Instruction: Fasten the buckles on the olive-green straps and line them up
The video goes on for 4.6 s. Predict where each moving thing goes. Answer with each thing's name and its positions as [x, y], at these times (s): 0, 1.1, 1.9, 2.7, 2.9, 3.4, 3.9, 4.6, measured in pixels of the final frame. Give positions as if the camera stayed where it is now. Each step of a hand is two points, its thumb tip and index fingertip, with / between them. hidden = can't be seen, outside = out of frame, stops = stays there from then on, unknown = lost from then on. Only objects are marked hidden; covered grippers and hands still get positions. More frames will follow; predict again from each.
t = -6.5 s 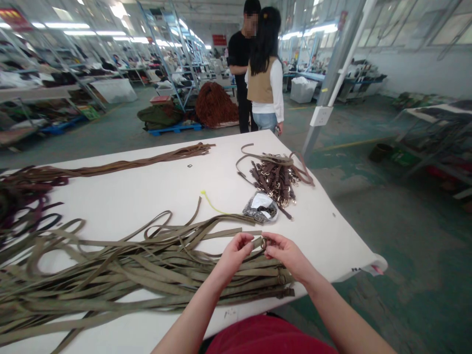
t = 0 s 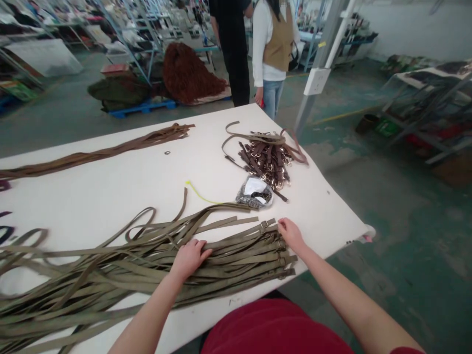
olive-green strap: [219, 223] [219, 223] [247, 228] [242, 235] [239, 231] [241, 234] [242, 241] [243, 237]
metal slider buckle: hidden hidden hidden hidden [258, 200] [253, 237] [250, 251] [255, 243]
left hand: [210, 250]/[205, 245] [213, 242]/[211, 249] [240, 231]/[242, 232] [239, 242]/[242, 244] [239, 239]/[240, 242] [249, 239]/[250, 238] [250, 248]/[251, 242] [254, 242]/[253, 242]
right hand: [280, 226]/[278, 224] [258, 235]/[258, 236] [260, 202]/[260, 198] [260, 200]/[259, 199] [261, 201]/[262, 202] [257, 237]/[258, 237] [253, 252]/[249, 244] [257, 241]/[256, 238]

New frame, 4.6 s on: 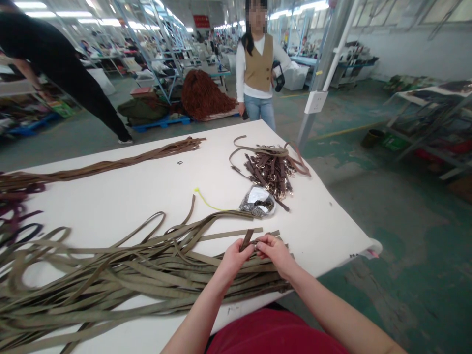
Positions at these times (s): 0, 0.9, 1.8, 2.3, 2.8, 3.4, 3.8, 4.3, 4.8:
olive-green strap: [246, 242] [249, 233] [250, 248] [248, 250] [250, 251] [257, 245] [256, 239] [255, 240] hidden
olive-green strap: [230, 234] [230, 234] [230, 234] [230, 234] [230, 234] [230, 234] [230, 234] [230, 234] [252, 226]
metal slider buckle: [256, 247] [262, 230] [255, 247] [252, 251] [253, 250] [262, 241] [262, 236] [264, 246] hidden
left hand: [255, 245]/[254, 246] [249, 235]/[249, 240] [251, 246]/[253, 247] [247, 248]/[247, 249] [251, 253]/[250, 254] [258, 252]/[257, 242] [256, 246]/[256, 252] [252, 236]/[250, 239] [248, 232]/[250, 235]
right hand: [258, 245]/[257, 242] [265, 232]/[263, 225] [258, 247]/[259, 247] [256, 255]/[257, 252] [255, 254]/[256, 252] [268, 242]/[268, 236] [266, 240]/[266, 239] [269, 240]/[267, 243] [265, 210]/[264, 206]

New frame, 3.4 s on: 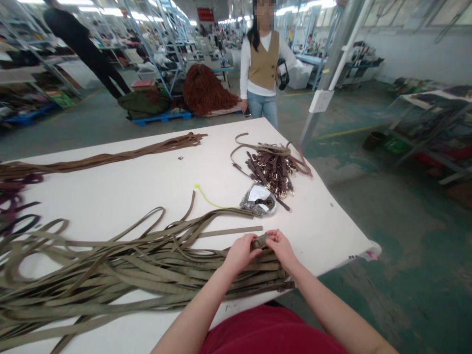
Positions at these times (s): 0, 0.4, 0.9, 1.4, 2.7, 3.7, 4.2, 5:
olive-green strap: [232, 231] [232, 231] [232, 231] [253, 228] [246, 231] [251, 244] [250, 250] [254, 243]
metal slider buckle: hidden hidden hidden hidden [255, 235] [255, 245] stops
left hand: [258, 251]/[257, 241] [256, 245]/[256, 250] [252, 234]/[250, 237] [248, 230]/[250, 234] [253, 236]/[251, 241] [251, 249]/[253, 249] [248, 248]/[250, 253] [253, 247]/[256, 246]
right hand: [268, 241]/[268, 235] [266, 239]/[266, 238] [269, 239]/[267, 242] [266, 209]/[264, 205] [259, 235]/[254, 231] [258, 244]/[256, 235] [262, 246]/[256, 238] [255, 244]/[259, 244]

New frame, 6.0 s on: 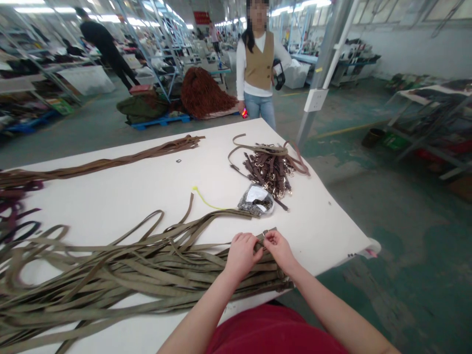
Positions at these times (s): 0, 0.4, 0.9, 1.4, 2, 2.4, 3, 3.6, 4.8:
olive-green strap: [258, 244] [259, 241] [249, 245] [246, 250] [240, 244] [229, 248] hidden hidden hidden
olive-green strap: hidden hidden hidden hidden hidden hidden [248, 230] [245, 215] [242, 236]
metal slider buckle: [261, 239] [263, 236] [252, 244] hidden hidden hidden hidden hidden hidden
metal slider buckle: hidden hidden hidden hidden hidden hidden hidden [262, 204] [252, 239]
left hand: [260, 249]/[260, 244] [263, 246]/[261, 240] [247, 246]/[247, 250] [250, 253]/[246, 262] [220, 245]/[219, 248] [206, 244]/[205, 246] [242, 235]/[246, 234] [242, 219]/[244, 226] [249, 239]/[251, 238]
right hand: [265, 241]/[265, 238] [267, 238]/[268, 235] [265, 238]/[267, 236] [247, 265]/[247, 253] [262, 245]/[263, 237] [253, 243]/[254, 242] [266, 208]/[264, 207] [264, 202]/[264, 202] [255, 239]/[256, 239]

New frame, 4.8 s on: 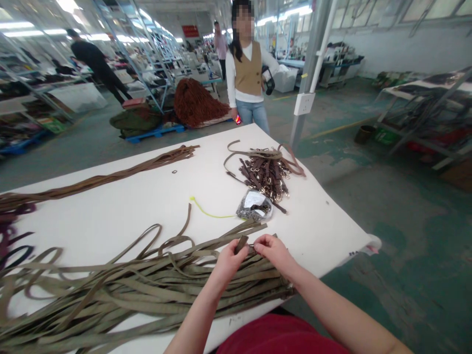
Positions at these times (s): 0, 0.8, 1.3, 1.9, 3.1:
olive-green strap: [241, 244] [251, 253] [250, 250] [253, 256] [237, 244]
metal slider buckle: [251, 247] [256, 248] [255, 246] [256, 254] [281, 228]
left hand: [249, 246]/[251, 246] [249, 251]/[252, 254] [252, 251]/[252, 254] [257, 255]/[252, 260] [199, 258]/[200, 262]
right hand: [255, 246]/[255, 246] [258, 249]/[259, 250] [255, 248]/[260, 249] [258, 260]/[258, 260] [285, 227]/[287, 224]

